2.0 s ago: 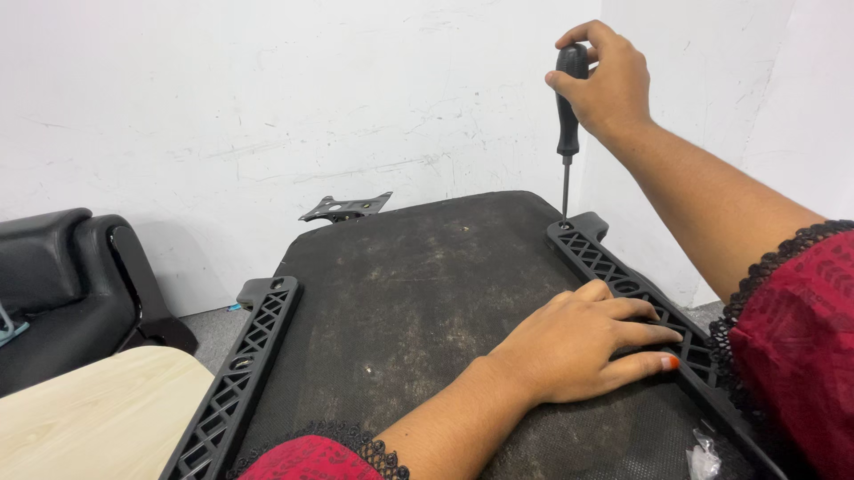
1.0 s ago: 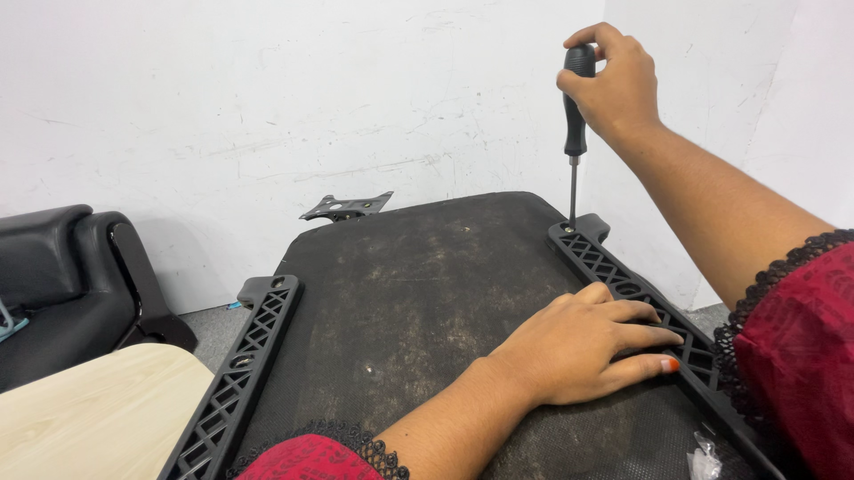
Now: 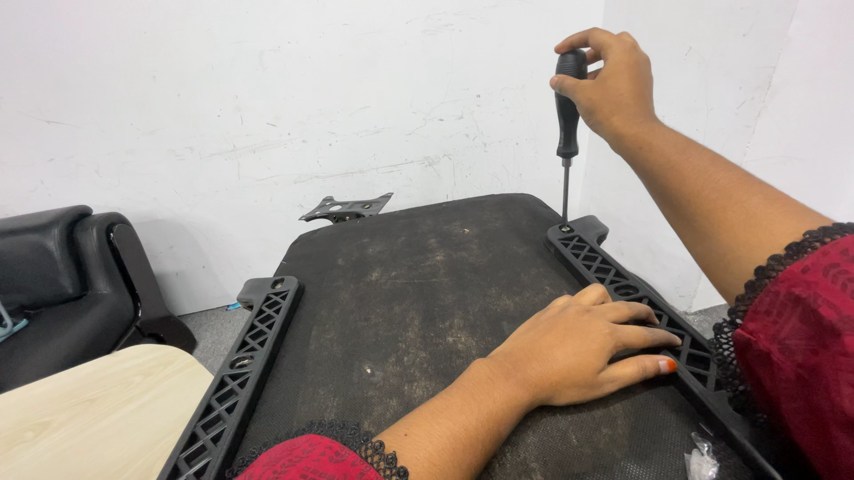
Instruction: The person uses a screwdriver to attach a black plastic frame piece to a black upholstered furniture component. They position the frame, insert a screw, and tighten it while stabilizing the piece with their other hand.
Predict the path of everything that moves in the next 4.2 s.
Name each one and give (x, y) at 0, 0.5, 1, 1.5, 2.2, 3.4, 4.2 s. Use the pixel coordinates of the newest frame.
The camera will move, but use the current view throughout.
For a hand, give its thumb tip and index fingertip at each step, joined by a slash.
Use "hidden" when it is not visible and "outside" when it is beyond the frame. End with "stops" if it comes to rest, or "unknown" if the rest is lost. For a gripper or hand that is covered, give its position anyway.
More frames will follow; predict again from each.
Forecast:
right hand: (557, 84)/(563, 56) (547, 85)/(566, 53) (565, 83)/(566, 49) (561, 78)/(563, 46) (556, 79)/(561, 55) (556, 73)/(552, 48) (577, 67)/(573, 50)

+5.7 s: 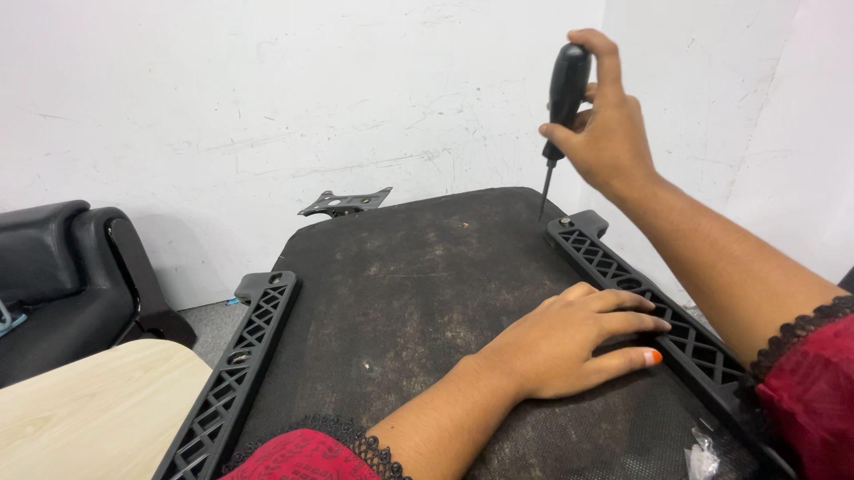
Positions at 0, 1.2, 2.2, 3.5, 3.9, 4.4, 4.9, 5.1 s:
black-handled screwdriver: (558, 131) (519, 291) (508, 264) stops
left hand: (659, 362)/(666, 328) (508, 242)/(512, 245) (620, 306)/(601, 264) (583, 303)/(568, 286) (576, 304)/(565, 289) stops
right hand: (547, 127)/(577, 41) (525, 272)/(510, 245) (575, 225)/(576, 224) (574, 222)/(584, 214) (573, 224)/(582, 225) (570, 225)/(585, 231) (568, 224)/(588, 220) (571, 224)/(586, 230)

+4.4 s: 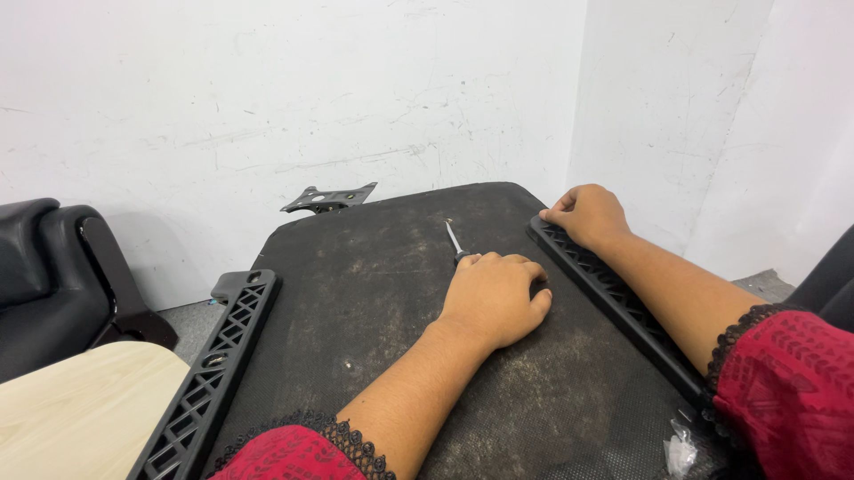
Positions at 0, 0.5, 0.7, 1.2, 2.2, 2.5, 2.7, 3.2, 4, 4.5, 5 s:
black plastic lattice armrest frame: (622, 303) (622, 303) (622, 303) (622, 303) (622, 303) (622, 303) (622, 303) (622, 303) (622, 303) (622, 303) (792, 324)
small metal screw: (544, 216) (547, 216) (548, 215) (548, 214) (565, 198) (564, 211) (589, 231) (759, 279) (808, 404) hidden hidden
left hand: (545, 294)/(537, 283) (546, 294)/(537, 283) (546, 294)/(538, 283) (546, 294)/(538, 283) (560, 291)/(553, 261) (624, 308)/(618, 281) (626, 293)/(625, 276) (747, 315)/(756, 280) (807, 346)/(784, 308) (779, 293)/(775, 279) (711, 260)/(708, 250)
right hand: (545, 218)/(560, 223) (543, 217)/(562, 212) (547, 216)/(561, 222) (543, 218)/(560, 221) (569, 182)/(566, 196) (571, 195)/(573, 209) (597, 215)/(595, 235) (777, 266)/(770, 279) (808, 398)/(795, 414) (847, 345)/(853, 346) (689, 375)/(718, 346)

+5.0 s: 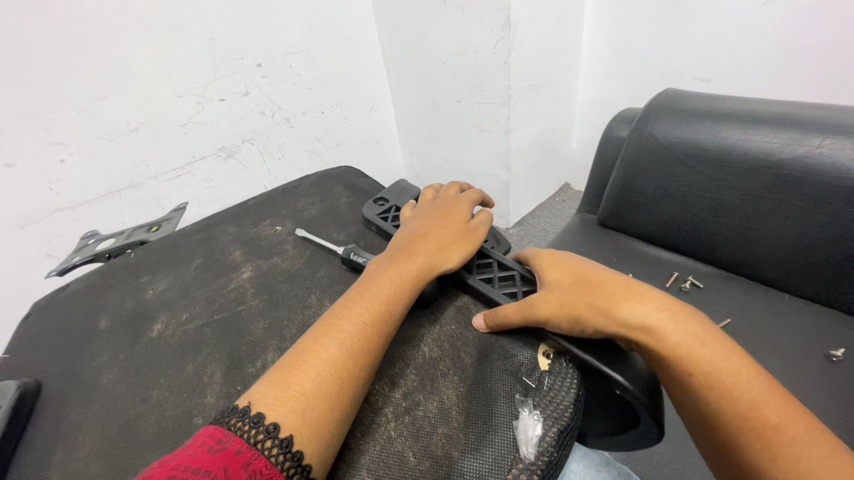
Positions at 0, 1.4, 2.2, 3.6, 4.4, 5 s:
black plastic lattice armrest frame: (496, 271) (542, 243) (520, 211) (492, 263) (479, 267) (461, 223)
left hand: (483, 214)/(486, 203) (500, 240)/(491, 195) (486, 234)/(461, 196) (465, 232)/(447, 202) (464, 235)/(445, 205) (472, 232)/(452, 204)
right hand: (475, 328)/(507, 287) (575, 326)/(600, 303) (542, 265)/(545, 258) (497, 294)/(503, 289) (465, 279)/(459, 274) (466, 205)/(454, 218)

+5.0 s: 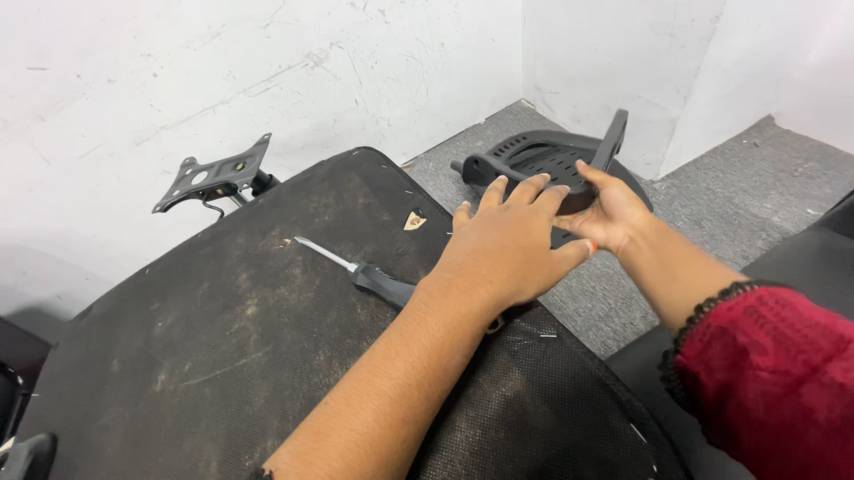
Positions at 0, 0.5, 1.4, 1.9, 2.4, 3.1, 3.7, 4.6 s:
black-handled screwdriver: (372, 279) (372, 279) (287, 339) (258, 319) (247, 295) (224, 306) outside outside
left hand: (589, 250)/(560, 190) (493, 194)/(475, 133) (252, 226)/(239, 200) (233, 243)/(236, 239) (74, 359)/(20, 353) (59, 397)/outside (67, 405)/outside outside
right hand: (577, 167)/(558, 178) (464, 165)/(438, 179) (307, 300)/(294, 295) (280, 295)/(261, 280) (283, 277)/(251, 264) (259, 289)/(231, 274) (35, 354)/(27, 317) outside

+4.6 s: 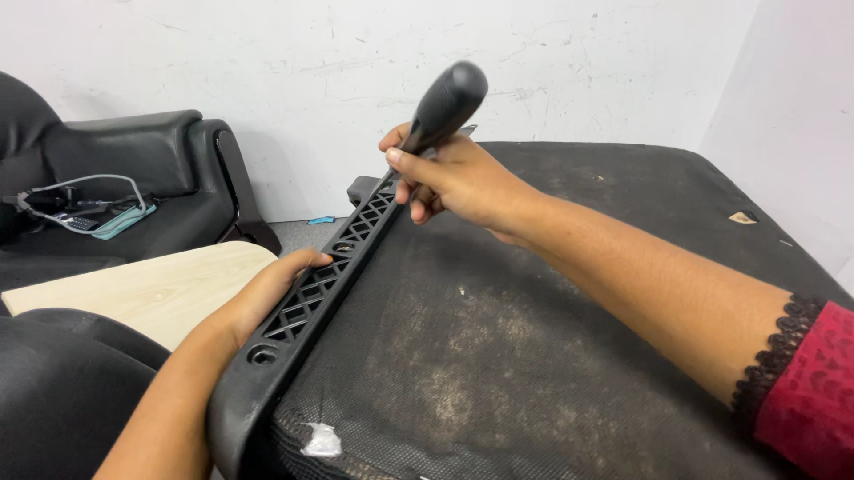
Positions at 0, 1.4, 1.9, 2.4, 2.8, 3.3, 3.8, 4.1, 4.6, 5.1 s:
black-handled screwdriver: (419, 137) (380, 129) (369, 126) (398, 101) (379, 116) (394, 108) (388, 116) (389, 121) (397, 119) (396, 115)
left hand: (323, 270)/(337, 291) (306, 293)/(321, 265) (354, 208)/(361, 222) (366, 221)/(346, 200) (376, 225)/(360, 200) (397, 224)/(396, 201) (400, 225)/(398, 204) (400, 228)/(382, 201) (419, 234)/(370, 220) (426, 237)/(406, 257)
right hand: (389, 153)/(382, 153) (353, 121)/(374, 126) (340, 148)/(369, 126) (379, 104)/(431, 27) (367, 125)/(395, 30) (389, 119)/outside (385, 126)/(371, 11) (368, 108)/(374, 18) (380, 101)/(386, 16) (381, 116)/(388, 13)

